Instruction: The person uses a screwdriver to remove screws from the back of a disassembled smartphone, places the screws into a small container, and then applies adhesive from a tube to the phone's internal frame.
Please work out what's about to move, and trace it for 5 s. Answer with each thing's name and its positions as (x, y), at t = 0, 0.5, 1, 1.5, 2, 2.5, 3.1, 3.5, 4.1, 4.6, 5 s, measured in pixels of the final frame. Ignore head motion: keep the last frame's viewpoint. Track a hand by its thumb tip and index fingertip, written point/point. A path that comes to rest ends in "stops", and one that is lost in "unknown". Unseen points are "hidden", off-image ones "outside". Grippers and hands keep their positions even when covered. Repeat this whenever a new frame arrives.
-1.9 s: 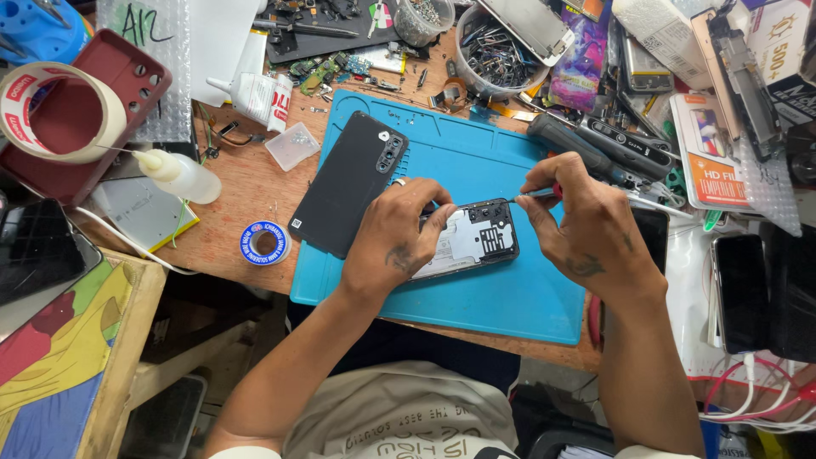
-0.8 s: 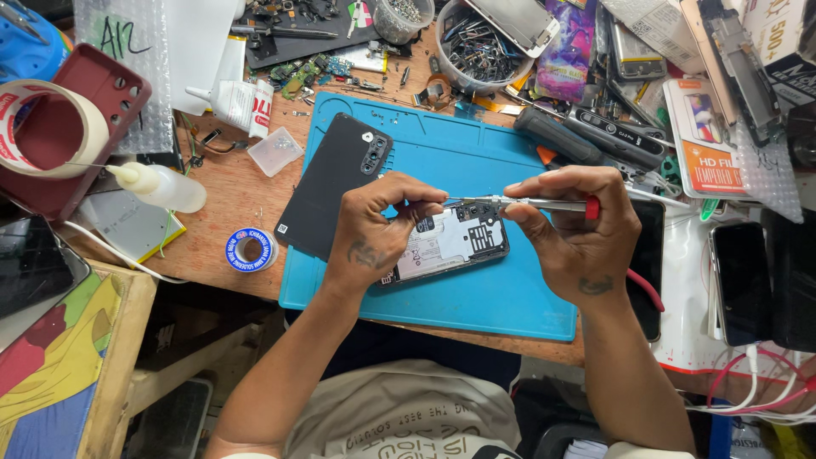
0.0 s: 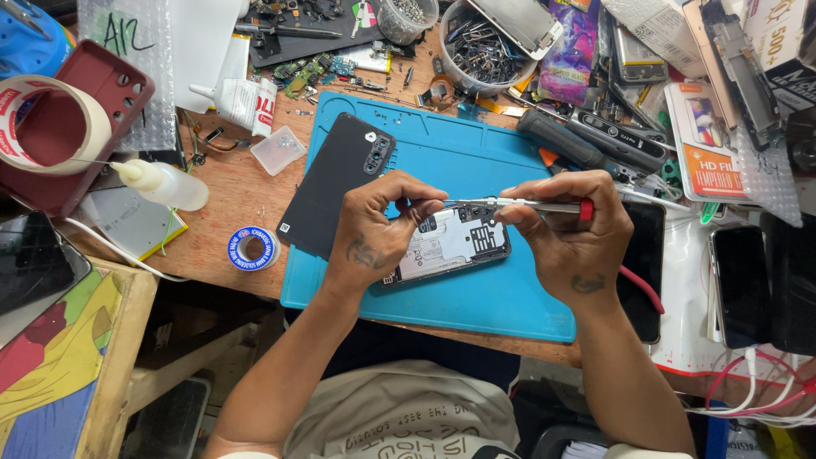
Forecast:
precision screwdriver with red cap: (528, 205) (539, 197) (543, 201) (538, 199) (528, 196) (512, 185) (522, 190) (519, 188) (518, 195) (442, 126) (430, 123)
left hand: (441, 205)/(441, 201) (448, 218)/(444, 171) (432, 192)/(439, 182) (435, 196)/(444, 186) (435, 204)/(443, 192) (433, 209)/(440, 195) (436, 213)/(442, 200) (437, 213)/(443, 199) (433, 210)/(440, 200) (424, 211)/(429, 201) (422, 208)/(428, 199)
right hand: (506, 209)/(544, 188) (522, 195)/(566, 182) (522, 198)/(545, 179) (516, 199)/(538, 180) (505, 188)/(523, 170) (488, 182)/(506, 149) (492, 186)/(518, 171) (496, 195)/(523, 173) (496, 197)/(521, 189) (423, 126)/(447, 116) (415, 123)/(436, 113)

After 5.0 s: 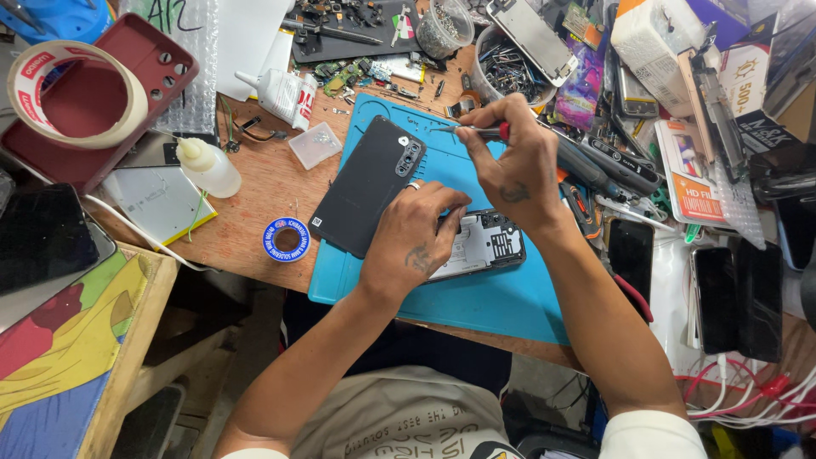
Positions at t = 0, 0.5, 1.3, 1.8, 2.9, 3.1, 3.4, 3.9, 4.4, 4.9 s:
precision screwdriver with red cap: (477, 131) (546, 182) (570, 195) (557, 201) (563, 202) (565, 200) (561, 199) (564, 204) (567, 209) (554, 197)
left hand: (463, 210)/(468, 202) (477, 202)/(470, 172) (485, 198)/(477, 189) (480, 202)/(479, 190) (475, 202)/(482, 188) (479, 206)/(487, 191) (485, 207)/(488, 199) (488, 206)/(485, 198) (487, 213)/(484, 208) (464, 206)/(482, 196)
right hand: (462, 130)/(485, 123) (543, 181)/(570, 171) (566, 194)/(595, 183) (550, 202)/(578, 192) (565, 200)/(590, 190) (576, 195)/(590, 184) (572, 195)/(583, 183) (563, 196)/(587, 190) (549, 208)/(580, 193) (560, 197)/(574, 180)

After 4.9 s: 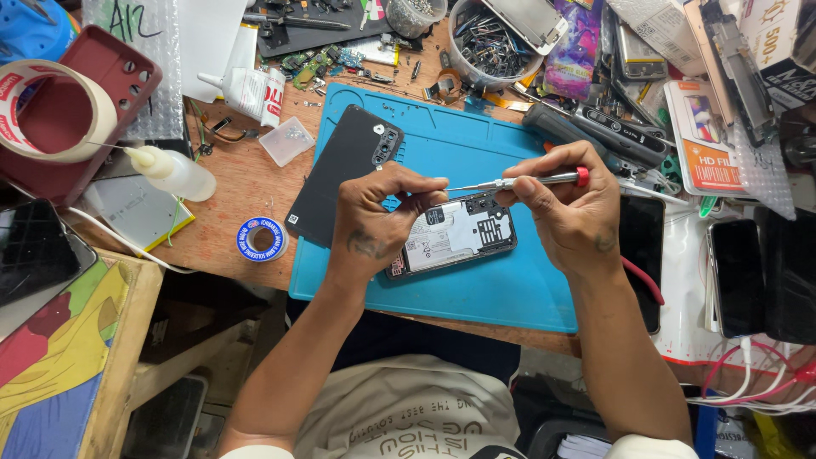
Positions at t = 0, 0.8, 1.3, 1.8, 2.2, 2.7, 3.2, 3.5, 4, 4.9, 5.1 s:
precision screwdriver with red cap: (520, 182) (584, 231) (571, 222) (570, 223) (569, 224) (561, 218) (532, 203) (532, 201) (538, 201) (533, 210) (539, 209)
left hand: (427, 196)/(442, 185) (443, 189)/(441, 179) (444, 185)/(441, 182) (445, 186)/(441, 184) (444, 187)/(441, 185) (444, 186)/(442, 187) (440, 186)/(439, 184) (440, 184)/(434, 195) (427, 187)/(423, 197) (458, 208)/(454, 200) (454, 206)/(453, 202)
right hand: (526, 182)/(543, 162) (567, 223)/(601, 219) (557, 218)/(585, 211) (555, 219)/(583, 211) (554, 219)/(582, 214) (540, 212)/(569, 194) (503, 184)/(519, 172) (516, 180)/(530, 167) (521, 188)/(543, 173) (518, 213)/(550, 191) (525, 210)/(557, 188)

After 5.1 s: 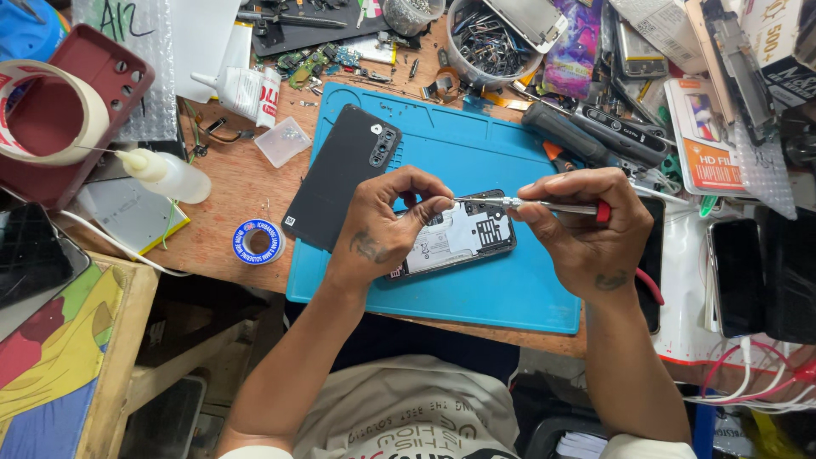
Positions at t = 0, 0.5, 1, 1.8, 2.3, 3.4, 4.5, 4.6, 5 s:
precision screwdriver with red cap: (538, 207) (534, 206) (529, 210) (564, 251) (565, 251) (552, 247) (545, 246) (552, 246) (495, 145)
left hand: (453, 204)/(451, 200) (455, 204)/(451, 200) (452, 207)/(448, 203) (448, 192)/(449, 164) (443, 192)/(448, 170) (461, 223)/(451, 181) (458, 225)/(450, 188) (456, 226)/(451, 189) (447, 210)/(444, 186)
right hand: (525, 207)/(557, 185) (522, 205)/(551, 187) (514, 217)/(545, 191) (549, 254)/(562, 239) (547, 256)/(561, 239) (525, 248)/(545, 226) (523, 253)/(552, 240) (533, 253)/(558, 238) (468, 140)/(499, 134)

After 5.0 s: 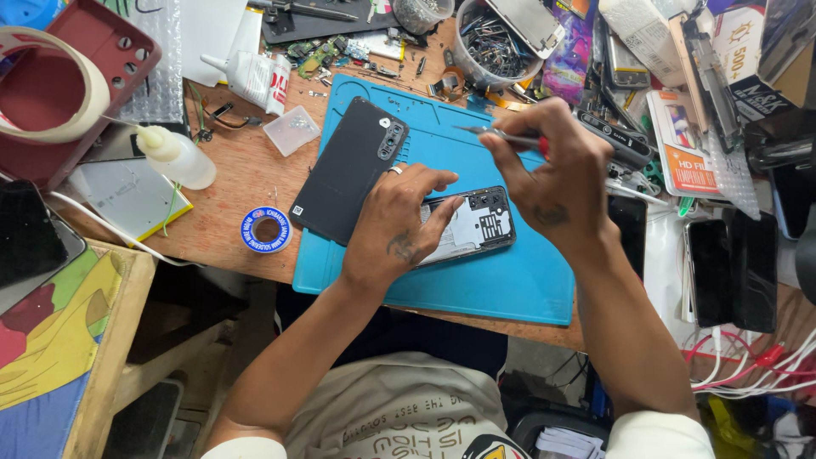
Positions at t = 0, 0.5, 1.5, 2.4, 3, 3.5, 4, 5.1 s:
precision screwdriver with red cap: (510, 138) (460, 104) (524, 180) (534, 177) (530, 176) (536, 180) (585, 235) (553, 234)
left hand: (458, 202)/(455, 179) (455, 200)/(452, 180) (454, 177)/(445, 160) (454, 182)/(454, 178) (458, 183)/(453, 178) (471, 203)/(461, 162) (416, 151)/(438, 142) (412, 146)/(439, 149)
right hand: (485, 133)/(515, 127) (439, 104)/(461, 95) (506, 185)/(537, 174) (517, 182)/(544, 165) (516, 179)/(542, 164) (530, 182)/(555, 168) (565, 235)/(590, 221) (540, 241)/(556, 207)

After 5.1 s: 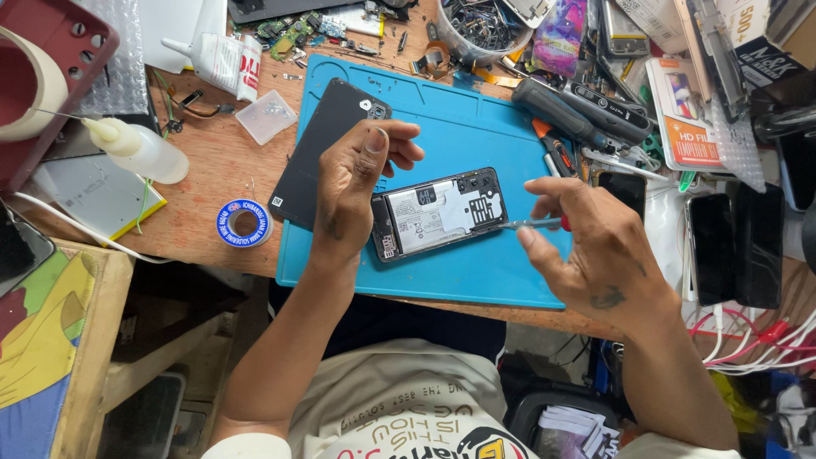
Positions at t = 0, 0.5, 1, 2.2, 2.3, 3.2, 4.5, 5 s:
precision screwdriver with red cap: (538, 223) (535, 228) (529, 222) (452, 89) (444, 86) (501, 153) (504, 161) (506, 161)
left hand: (379, 134)/(415, 135) (377, 135)/(414, 136) (379, 135)/(415, 137) (356, 127)/(370, 130) (358, 128)/(371, 131) (422, 162)/(407, 125) (417, 160)/(419, 154) (422, 167)/(423, 161)
right hand: (524, 232)/(540, 194) (506, 223)/(516, 203) (516, 224)/(526, 203) (431, 91)/(450, 81) (423, 86)/(442, 75) (488, 160)/(521, 152) (495, 163)/(521, 150) (491, 167)/(518, 146)

